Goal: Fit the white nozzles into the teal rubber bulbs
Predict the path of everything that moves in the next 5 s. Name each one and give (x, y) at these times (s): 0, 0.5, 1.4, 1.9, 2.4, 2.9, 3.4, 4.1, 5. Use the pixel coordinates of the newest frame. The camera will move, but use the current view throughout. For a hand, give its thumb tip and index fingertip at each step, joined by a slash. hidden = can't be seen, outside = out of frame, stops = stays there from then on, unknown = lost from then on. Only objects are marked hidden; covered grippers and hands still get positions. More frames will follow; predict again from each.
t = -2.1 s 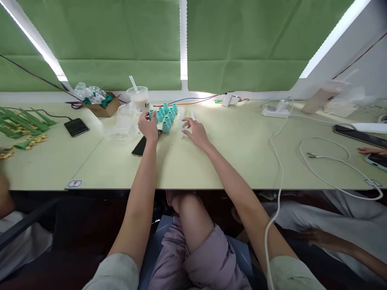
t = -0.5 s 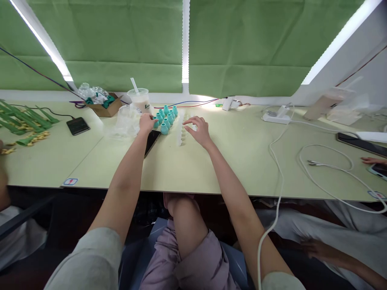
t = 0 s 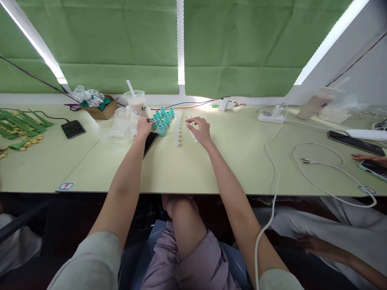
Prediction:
white plastic nozzle: hidden (196, 140) (196, 140) (196, 139) (192, 126) (185, 127) (177, 126) (179, 128) (182, 127)
small white nozzle piece: hidden (193, 136) (193, 136) (193, 136) (193, 136) (193, 136) (194, 136) (183, 127) (184, 126)
left hand: (154, 121)/(151, 121) (129, 125)/(138, 130) (136, 123)/(144, 128) (142, 120)/(149, 126) (179, 125)/(178, 117) (186, 127)/(185, 123) (179, 126)/(178, 120) (183, 127)/(183, 126) (184, 128)/(184, 124)
right hand: (189, 123)/(187, 122) (221, 133)/(216, 130) (220, 127)/(215, 126) (196, 140)/(196, 137) (193, 124)/(193, 124) (190, 126)/(189, 126) (197, 135)/(196, 135) (181, 126)/(182, 127) (185, 124)/(183, 127)

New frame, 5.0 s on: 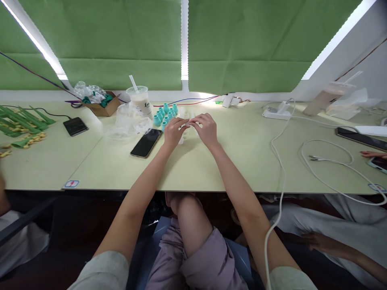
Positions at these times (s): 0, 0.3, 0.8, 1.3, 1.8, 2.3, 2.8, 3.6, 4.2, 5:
white plastic nozzle: (187, 124) (187, 124) (187, 123) (189, 125) (187, 125) (186, 125) (190, 124) (146, 119) hidden hidden
small white nozzle piece: (190, 122) (190, 123) (189, 122) (192, 126) (191, 125) (190, 126) (195, 122) (209, 113) (221, 128) (221, 131)
left hand: (190, 124)/(189, 120) (189, 124)/(189, 121) (188, 123)/(190, 119) (188, 124)/(191, 121) (188, 123)/(190, 121) (188, 123)/(189, 125) (192, 122)/(192, 118) (151, 120)/(147, 115) (168, 118)/(166, 114) (186, 141)/(185, 137)
right hand: (190, 121)/(188, 123) (190, 121)/(187, 124) (189, 122)/(190, 122) (189, 125)/(191, 125) (189, 124)/(190, 123) (188, 125)/(190, 126) (194, 121)/(190, 124) (209, 113)/(205, 111) (222, 130)/(220, 128) (190, 132)/(188, 134)

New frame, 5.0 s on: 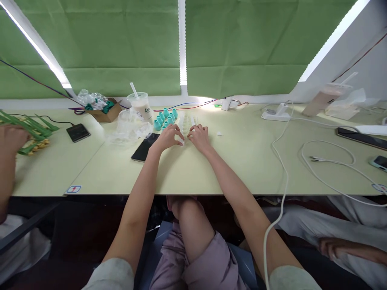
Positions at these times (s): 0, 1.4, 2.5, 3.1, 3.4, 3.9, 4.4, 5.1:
white plastic nozzle: hidden (187, 128) (188, 128) (188, 128) (188, 128) (189, 127) (181, 121) (186, 127)
small white nozzle piece: (219, 134) (219, 134) (219, 134) (219, 134) (219, 134) (219, 134) (219, 133) (204, 126)
left hand: (185, 144)/(184, 141) (191, 131)/(188, 126) (189, 128)/(187, 125) (189, 129)/(189, 124) (190, 129)/(190, 125) (191, 131)/(189, 124) (183, 123)/(181, 120) (189, 129)/(189, 123)
right hand: (190, 136)/(188, 138) (190, 127)/(189, 127) (189, 128)/(186, 125) (190, 126)/(188, 125) (189, 127)/(188, 126) (189, 127)/(191, 124) (218, 134)/(219, 130) (201, 124)/(202, 125)

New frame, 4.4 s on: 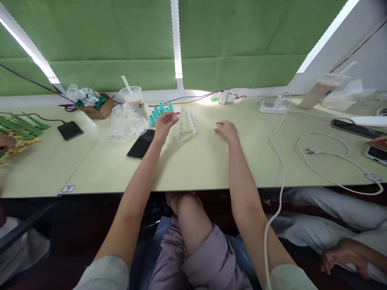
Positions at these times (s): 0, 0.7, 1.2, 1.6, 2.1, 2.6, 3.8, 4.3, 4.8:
teal rubber bulb: hidden hidden hidden hidden hidden (154, 122) (153, 120) (159, 108) (184, 123)
white plastic nozzle: (177, 116) (182, 122) (186, 122) (186, 122) (188, 125) (189, 126) (188, 118) (192, 116) (200, 114)
small white nozzle piece: (216, 127) (200, 120) (189, 122) (188, 122) (191, 125) (192, 126) (190, 117) (197, 114) (204, 113)
left hand: (179, 119)/(176, 115) (185, 124)/(185, 118) (186, 123)/(184, 121) (187, 123)/(186, 121) (190, 126)/(188, 125) (190, 128)/(190, 126) (152, 120)/(148, 117) (164, 114)/(159, 113) (188, 124)/(188, 117)
right hand: (216, 128)/(216, 125) (198, 119)/(199, 119) (189, 123)/(186, 119) (187, 124)/(188, 121) (188, 126)/(191, 126) (189, 127)/(192, 127) (191, 116)/(188, 116) (190, 116)/(190, 115) (196, 114)/(194, 114)

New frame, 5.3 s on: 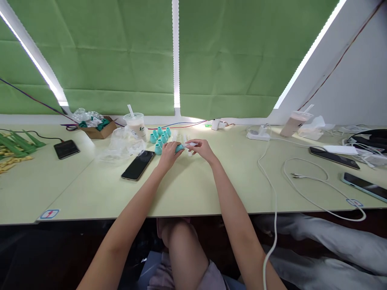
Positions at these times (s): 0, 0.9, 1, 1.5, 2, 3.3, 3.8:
teal rubber bulb: (179, 148) (179, 152) (180, 152) (181, 153) (182, 153) (184, 148) (201, 144)
white plastic nozzle: (189, 145) (188, 149) (189, 150) (190, 150) (189, 150) (185, 140) (203, 136)
small white nozzle piece: (193, 144) (191, 148) (192, 149) (193, 149) (193, 148) (186, 136) (204, 132)
left hand: (183, 150)/(182, 147) (185, 151)/(184, 148) (185, 152)/(184, 149) (187, 152)/(185, 150) (187, 153)/(185, 151) (180, 141)/(183, 141) (158, 136)/(164, 137)
right hand: (187, 147)/(186, 145) (185, 151)/(185, 148) (186, 152)/(185, 149) (186, 152)/(185, 149) (185, 152)/(184, 150) (181, 150)/(179, 144) (197, 143)/(199, 142)

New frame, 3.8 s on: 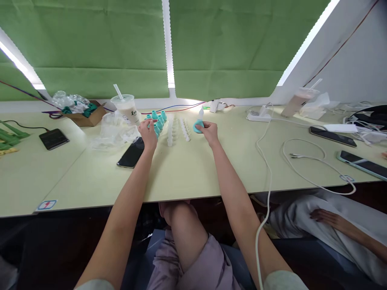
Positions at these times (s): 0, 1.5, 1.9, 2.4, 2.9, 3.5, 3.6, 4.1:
teal rubber bulb: (198, 126) (207, 130) (218, 119) (229, 119) (228, 120) stops
white plastic nozzle: (200, 118) (208, 122) (219, 111) (232, 113) stops
small white nozzle piece: (201, 113) (207, 119) (219, 106) (231, 110) stops
white plastic nozzle: (188, 139) (188, 139) (188, 139) (188, 139) (188, 139) (188, 139) (188, 137) (185, 130)
left hand: (151, 120)/(157, 121) (139, 125)/(147, 124) (139, 126)/(146, 125) (141, 125)/(148, 126) (143, 126)/(149, 127) (151, 122)/(157, 126) (152, 123)/(158, 126) (184, 133)/(183, 127)
right hand: (194, 126)/(196, 125) (203, 128)/(207, 126) (215, 122)/(219, 119) (226, 123)/(232, 118) (219, 117)/(227, 111) (189, 136)/(186, 136) (188, 137)/(186, 138) (187, 127)/(187, 128)

